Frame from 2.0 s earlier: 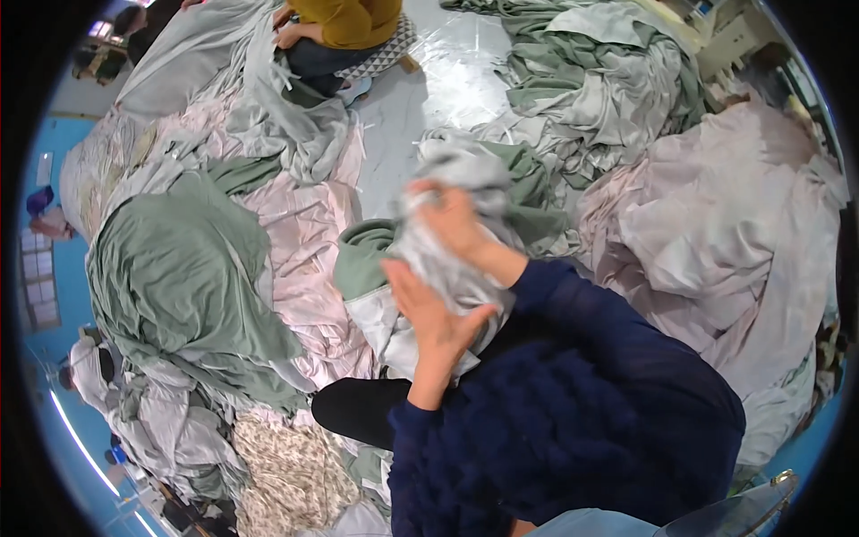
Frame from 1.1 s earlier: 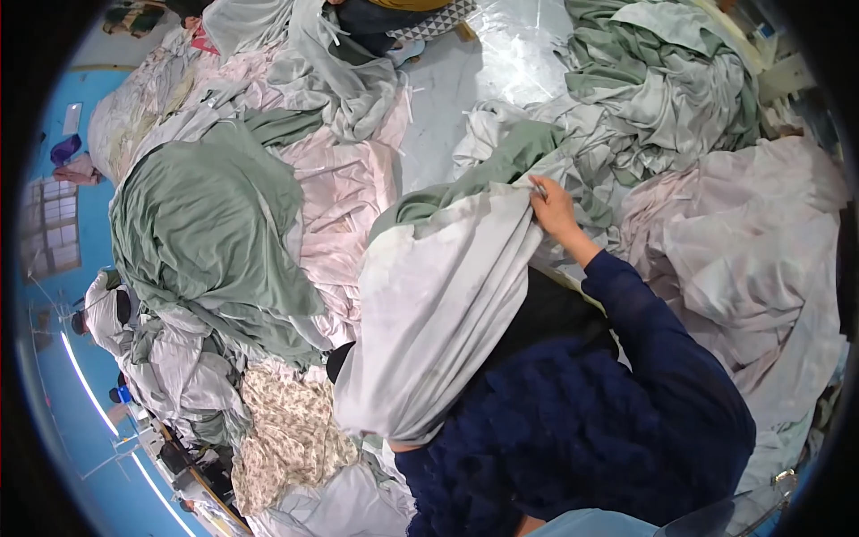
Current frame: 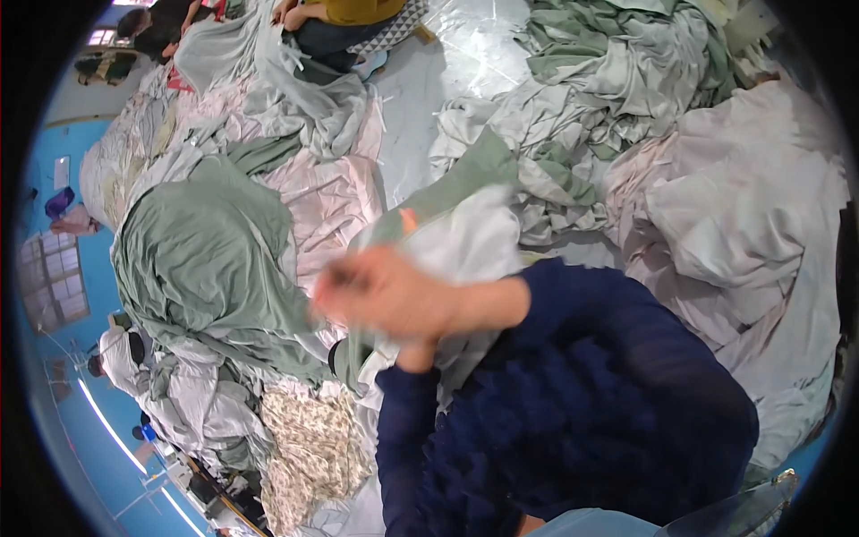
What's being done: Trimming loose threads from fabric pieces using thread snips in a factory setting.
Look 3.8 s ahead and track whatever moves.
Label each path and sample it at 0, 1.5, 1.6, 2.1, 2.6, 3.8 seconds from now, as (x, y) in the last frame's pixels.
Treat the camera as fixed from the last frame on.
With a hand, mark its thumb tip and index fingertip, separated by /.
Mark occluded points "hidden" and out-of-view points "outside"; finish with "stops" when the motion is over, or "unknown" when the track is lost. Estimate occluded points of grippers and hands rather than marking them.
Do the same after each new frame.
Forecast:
green and light grey fabric cover: (450, 235) (389, 324) (398, 320) (409, 299) (390, 429) (410, 463)
black thread snips: (344, 278) (432, 134) (429, 135) (417, 140) (403, 145) hidden
left hand: (454, 301)/(440, 270) (341, 435)/(323, 437) (404, 384)/(385, 373) (353, 291)/(341, 289) outside (402, 410)/(369, 420)
right hand: (323, 310)/(321, 305) (423, 158)/(417, 158) (351, 302)/(339, 296) (423, 311)/(412, 306) (379, 188)/(366, 182) (430, 206)/(424, 204)

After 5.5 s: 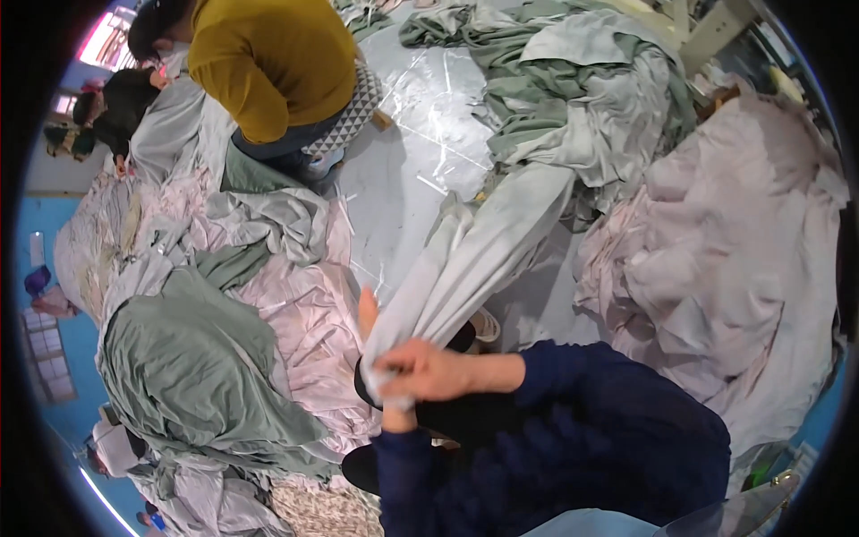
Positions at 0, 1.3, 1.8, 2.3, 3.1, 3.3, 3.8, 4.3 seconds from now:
green and light grey fabric cover: (476, 255) (272, 396) (249, 386) (345, 495) (381, 443) (376, 431) (378, 430) (374, 438)
black thread snips: hidden hidden hidden hidden (393, 370) (405, 359) (410, 370) (410, 363)
left hand: (404, 350)/(367, 332) (335, 460)/(322, 459) (194, 518)/(186, 519) outside (393, 457)/(368, 455) (396, 447)/(371, 442) (369, 429)/(374, 425) (401, 461)/(404, 463)

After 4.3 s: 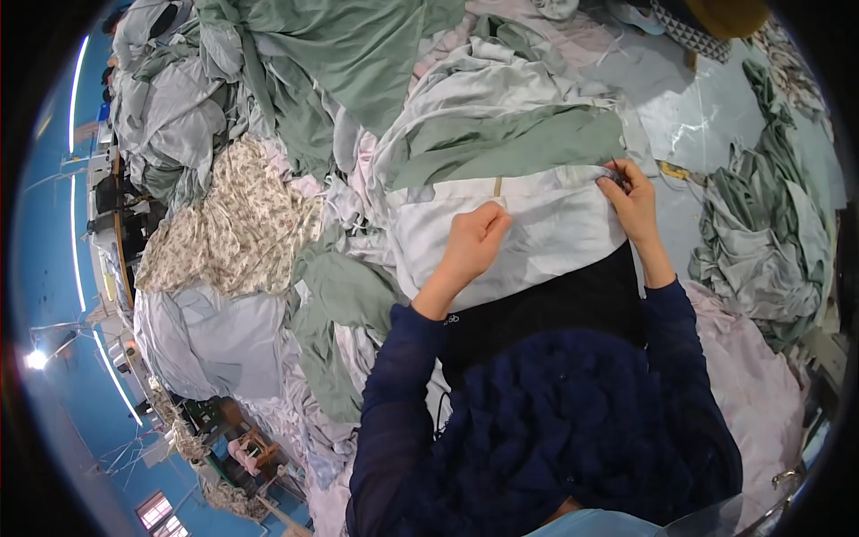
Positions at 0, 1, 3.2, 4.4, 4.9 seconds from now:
green and light grey fabric cover: (503, 175) (512, 169) (492, 171) (545, 152) (562, 148)
black thread snips: (619, 176) (625, 182) (567, 169) (636, 155) hidden
left hand: (500, 219)/(496, 225) (518, 208)/(508, 203) (539, 250)/(536, 233) (585, 239)/(583, 219) (576, 262)/(583, 254)
right hand: (602, 182)/(606, 170) (607, 182)/(613, 170) (579, 175)/(568, 161) (628, 154)/(631, 147) (617, 237)/(621, 235)

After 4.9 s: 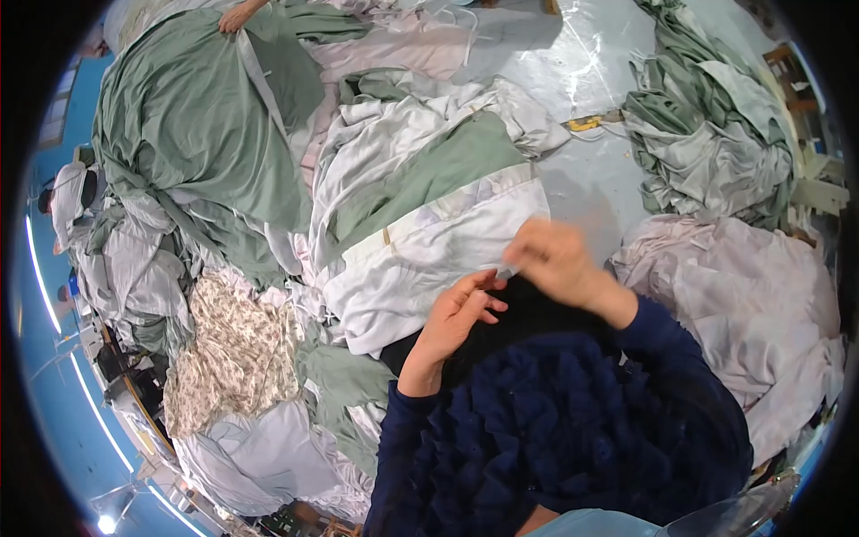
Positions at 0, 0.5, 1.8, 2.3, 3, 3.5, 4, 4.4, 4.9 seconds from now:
black thread snips: hidden hidden (527, 194) (518, 202) (521, 210) (501, 210) (501, 210) (500, 208) (537, 184)
left hand: (487, 296)/(497, 279) (403, 300)/(419, 294) (402, 295)/(393, 300) (461, 250)/(453, 228) (476, 217)/(475, 217) (480, 220)/(479, 219) (480, 218)/(479, 217) (481, 219)/(480, 216) (489, 307)/(487, 309)
right hand: (515, 254)/(519, 249) (468, 319)/(470, 315) (515, 205)/(518, 179) (506, 216)/(510, 189) (521, 222)/(521, 196) (509, 219)/(506, 199) (510, 219)/(506, 200) (508, 216)/(506, 200) (538, 194)/(537, 179)

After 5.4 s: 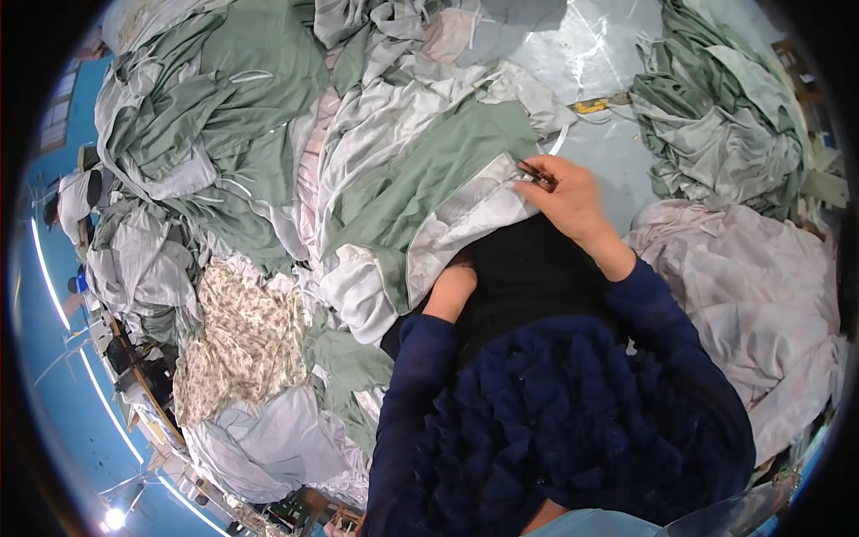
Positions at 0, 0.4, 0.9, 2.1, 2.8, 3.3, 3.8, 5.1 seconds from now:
green and light grey fabric cover: (423, 181) (421, 183) (415, 184) (425, 172) (426, 171) (434, 177) (406, 201) (415, 208)
black thread snips: (537, 176) (519, 178) (548, 153) (527, 181) (519, 180) (557, 161) (550, 159) (655, 98)
left hand: (469, 273)/(463, 271) (491, 272)/(486, 264) (523, 185)/(521, 169) (500, 178)/(498, 179) (501, 176)/(498, 177) (491, 262)/(486, 264) (478, 283)/(475, 279) (400, 281)/(395, 284)
right hand: (524, 184)/(529, 168) (521, 184)/(525, 174) (537, 167)/(542, 174) (535, 191)/(534, 174) (530, 189)/(530, 176) (559, 171)/(560, 161) (529, 167)/(530, 167) (647, 77)/(642, 73)

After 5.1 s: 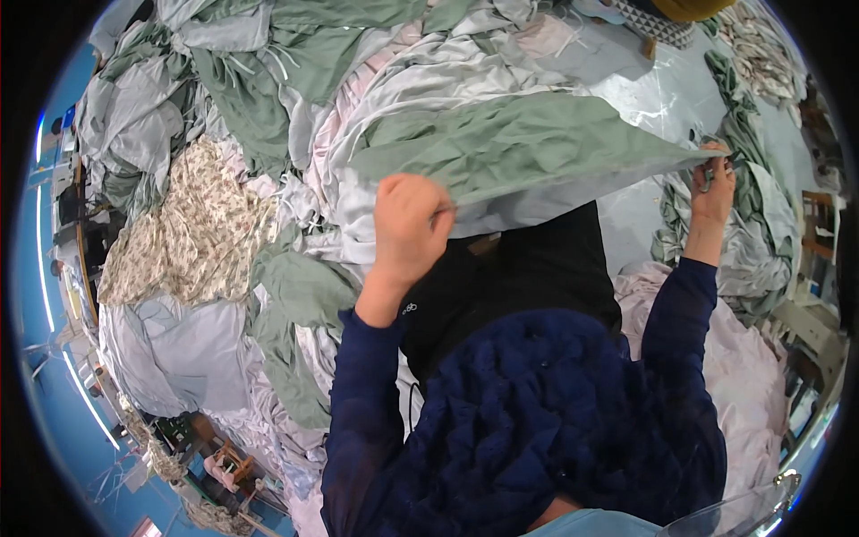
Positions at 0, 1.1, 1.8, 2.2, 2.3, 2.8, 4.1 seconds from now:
green and light grey fabric cover: (490, 148) (470, 164) stops
black thread snips: (711, 169) (593, 229) (551, 234) (580, 212) (571, 226) (552, 244) (545, 241)
left hand: (454, 206)/(447, 205) (518, 222)/(520, 226) (527, 223)/(524, 222) (528, 224)/(527, 222) (528, 225)/(529, 222) (531, 232)/(531, 232) (532, 238)/(533, 235)
right hand: (713, 151)/(710, 146) (580, 216)/(580, 206) (545, 229)/(549, 228) (555, 229)/(555, 228) (553, 233)/(553, 221) (554, 256)/(559, 239) (551, 250)/(555, 236)

